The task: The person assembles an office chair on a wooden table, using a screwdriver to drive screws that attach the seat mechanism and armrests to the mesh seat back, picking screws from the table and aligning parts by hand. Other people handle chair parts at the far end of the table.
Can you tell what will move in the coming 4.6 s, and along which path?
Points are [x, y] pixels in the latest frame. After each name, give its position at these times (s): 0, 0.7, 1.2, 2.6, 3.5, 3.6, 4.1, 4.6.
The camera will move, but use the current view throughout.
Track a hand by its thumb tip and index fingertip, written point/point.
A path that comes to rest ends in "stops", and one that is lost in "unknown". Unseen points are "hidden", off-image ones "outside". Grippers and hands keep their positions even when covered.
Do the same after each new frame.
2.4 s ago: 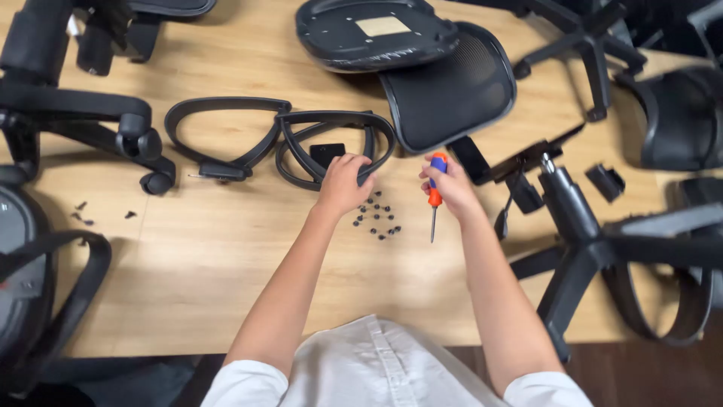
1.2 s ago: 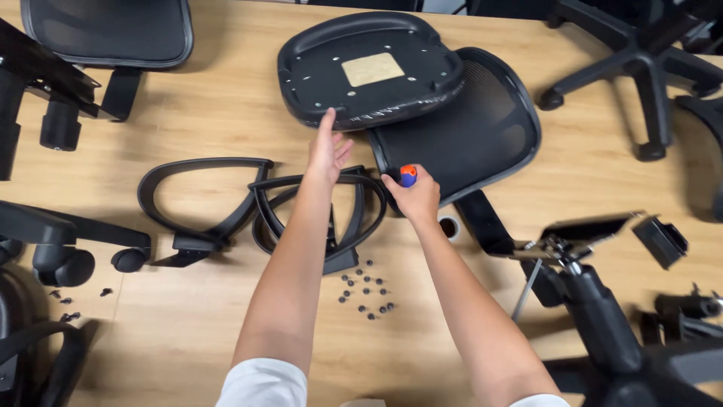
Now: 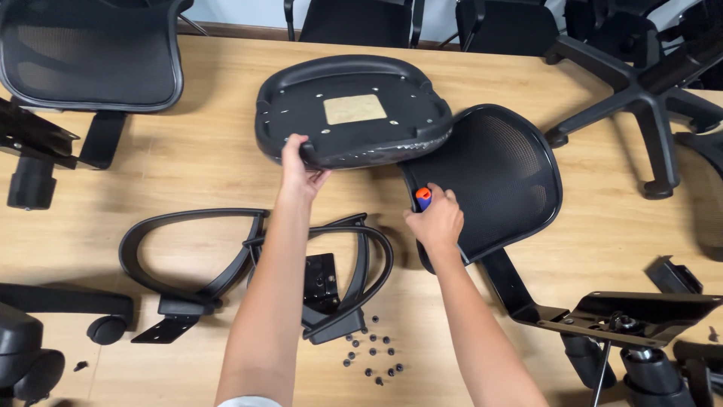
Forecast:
orange and blue screwdriver: [424, 199] [449, 188] [462, 178] [478, 163] [577, 160] [579, 183] [503, 255] [480, 270]
black chair seat with label: [354, 111] [300, 131] [336, 135] [331, 182] stops
mesh chair back with attached bracket and base: [483, 187] [498, 184] [499, 180] [484, 182] [489, 134] [486, 130] [477, 123] [479, 123]
left hand: [304, 134]/[319, 147] [244, 170]/[258, 173] [299, 187]/[307, 191] [469, 241]/[461, 219] [545, 243]/[524, 214] [547, 242]/[524, 204] [526, 223]/[507, 193] [556, 215]/[514, 175]
right hand: [410, 212]/[432, 184] [432, 197]/[453, 177] [440, 184]/[456, 186] [454, 171]/[469, 178] [540, 160]/[561, 166] [545, 164]/[555, 153] [467, 265]/[486, 267] [473, 276]/[475, 267]

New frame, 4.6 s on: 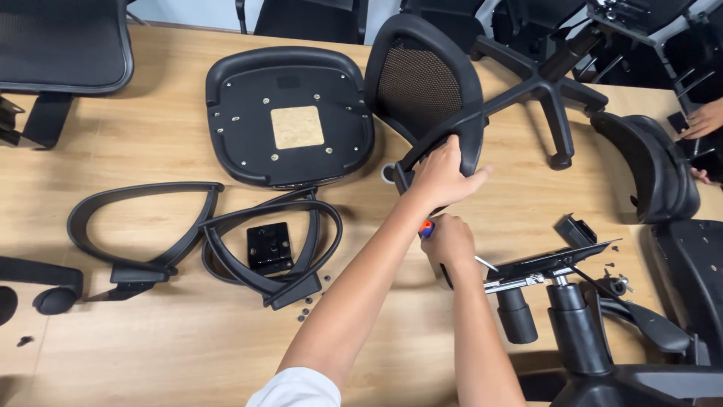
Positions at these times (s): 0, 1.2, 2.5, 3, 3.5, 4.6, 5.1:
orange and blue screwdriver: [434, 233] [519, 199] [454, 186] [446, 185] stops
mesh chair back with attached bracket and base: [425, 97] [475, 112] [348, 150] [344, 155] [347, 156] [338, 160] [344, 165]
black plastic bracket cover: hidden [463, 147] [383, 159] [382, 163] [386, 168] stops
left hand: [488, 172]/[456, 143] [500, 171]/[451, 173] [414, 178]/[393, 184] [394, 177]/[383, 183] [358, 203]/[346, 188] [382, 357]/[395, 346] [322, 306]/[328, 299]
right hand: [427, 238]/[430, 231] [489, 211]/[493, 201] [433, 202]/[434, 196] [424, 198]/[429, 187] [422, 194]/[432, 188] stops

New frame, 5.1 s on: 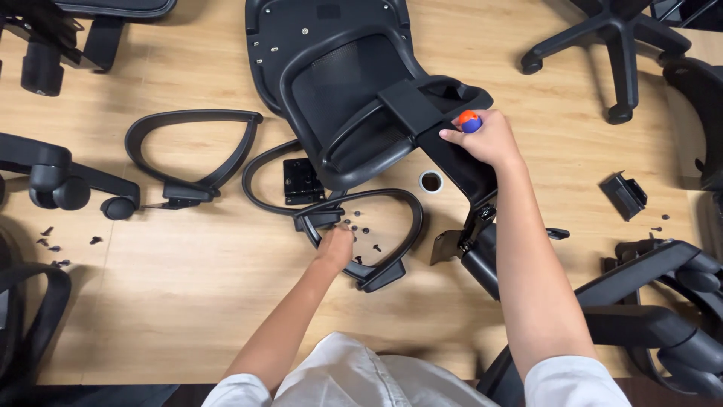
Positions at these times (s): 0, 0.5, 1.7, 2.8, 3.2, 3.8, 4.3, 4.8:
left hand: [342, 246]/[348, 240] [346, 238]/[351, 237] [348, 250]/[353, 252] [369, 245]/[374, 244] [366, 244]/[370, 243] [399, 285]/[398, 286] [376, 227]/[383, 224] [372, 236]/[377, 237]

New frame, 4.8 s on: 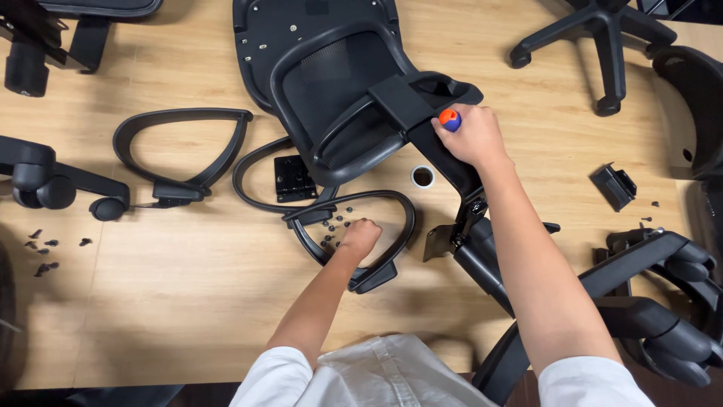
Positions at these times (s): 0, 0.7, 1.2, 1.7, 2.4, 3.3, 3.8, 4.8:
orange and blue screwdriver: [451, 121] [452, 124] [450, 121] [454, 122] [449, 117] [448, 117] [451, 122] [443, 145]
black loop armrest: [355, 239] [356, 237] [357, 238] [299, 255] [255, 285] [256, 286] [290, 299] [290, 299]
black plastic bracket cover: [401, 103] [403, 103] [402, 100] [406, 101] [398, 100] [396, 100] [401, 104] [412, 122]
left hand: [368, 235]/[372, 235] [353, 202]/[343, 195] [337, 203]/[333, 199] [265, 236]/[262, 236] [215, 279]/[215, 284] [224, 272]/[219, 275] [250, 219]/[233, 206] [412, 145]/[404, 99]
right hand: [434, 122]/[446, 122] [435, 124]/[444, 116] [436, 124]/[442, 115] [440, 126]/[446, 115] [436, 123]/[446, 111] [432, 119]/[445, 115] [436, 126]/[447, 117] [420, 145]/[438, 134]

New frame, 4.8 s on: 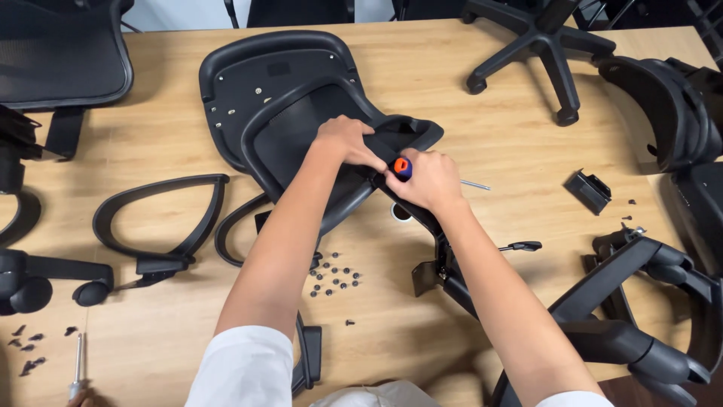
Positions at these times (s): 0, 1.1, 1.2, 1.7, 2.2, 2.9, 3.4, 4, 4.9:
orange and blue screwdriver: [409, 171] [411, 171] [411, 171] [407, 153] [405, 162] [399, 168] [400, 167] [402, 167] [384, 169]
mesh chair back with attached bracket and base: [328, 147] [332, 141] [331, 142] [328, 148] [328, 148] [324, 148] [324, 149] [322, 148] [327, 162]
left hand: [380, 174]/[369, 133] [377, 171]/[371, 160] [381, 184]/[377, 159] [386, 186]/[357, 139] [371, 182]/[372, 145] [371, 175]/[371, 166] [367, 172]/[371, 167] [374, 175]/[375, 168] [366, 166]/[377, 147]
right hand: [388, 174]/[403, 161] [382, 180]/[404, 168] [386, 186]/[401, 166] [390, 166]/[393, 151] [400, 170]/[392, 154] [402, 172]/[397, 162] [397, 172]/[394, 159] [397, 161]/[399, 160] [379, 166]/[378, 161]

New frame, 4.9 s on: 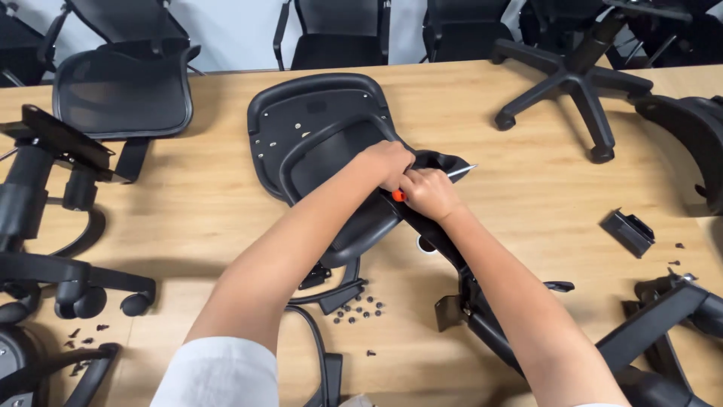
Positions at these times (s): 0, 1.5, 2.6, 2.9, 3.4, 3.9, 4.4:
orange and blue screwdriver: [409, 191] [430, 127] [371, 123] [363, 130] [365, 116] [361, 115] [356, 129]
mesh chair back with attached bracket and base: [356, 183] [334, 177] [350, 169] [351, 171] stops
black plastic bracket cover: [395, 181] [297, 255] [284, 246] stops
left hand: [392, 188]/[403, 171] [284, 261]/[275, 248] [367, 155]/[372, 143] [375, 152]/[376, 143] [366, 139]/[368, 133] [370, 138]/[361, 137] [374, 148]/[366, 139]
right hand: [404, 189]/[403, 183] [415, 128]/[419, 124] [370, 84]/[362, 97] [354, 95]/[349, 110] [352, 85]/[350, 91] [337, 91]/[355, 92] [333, 116]/[345, 101]

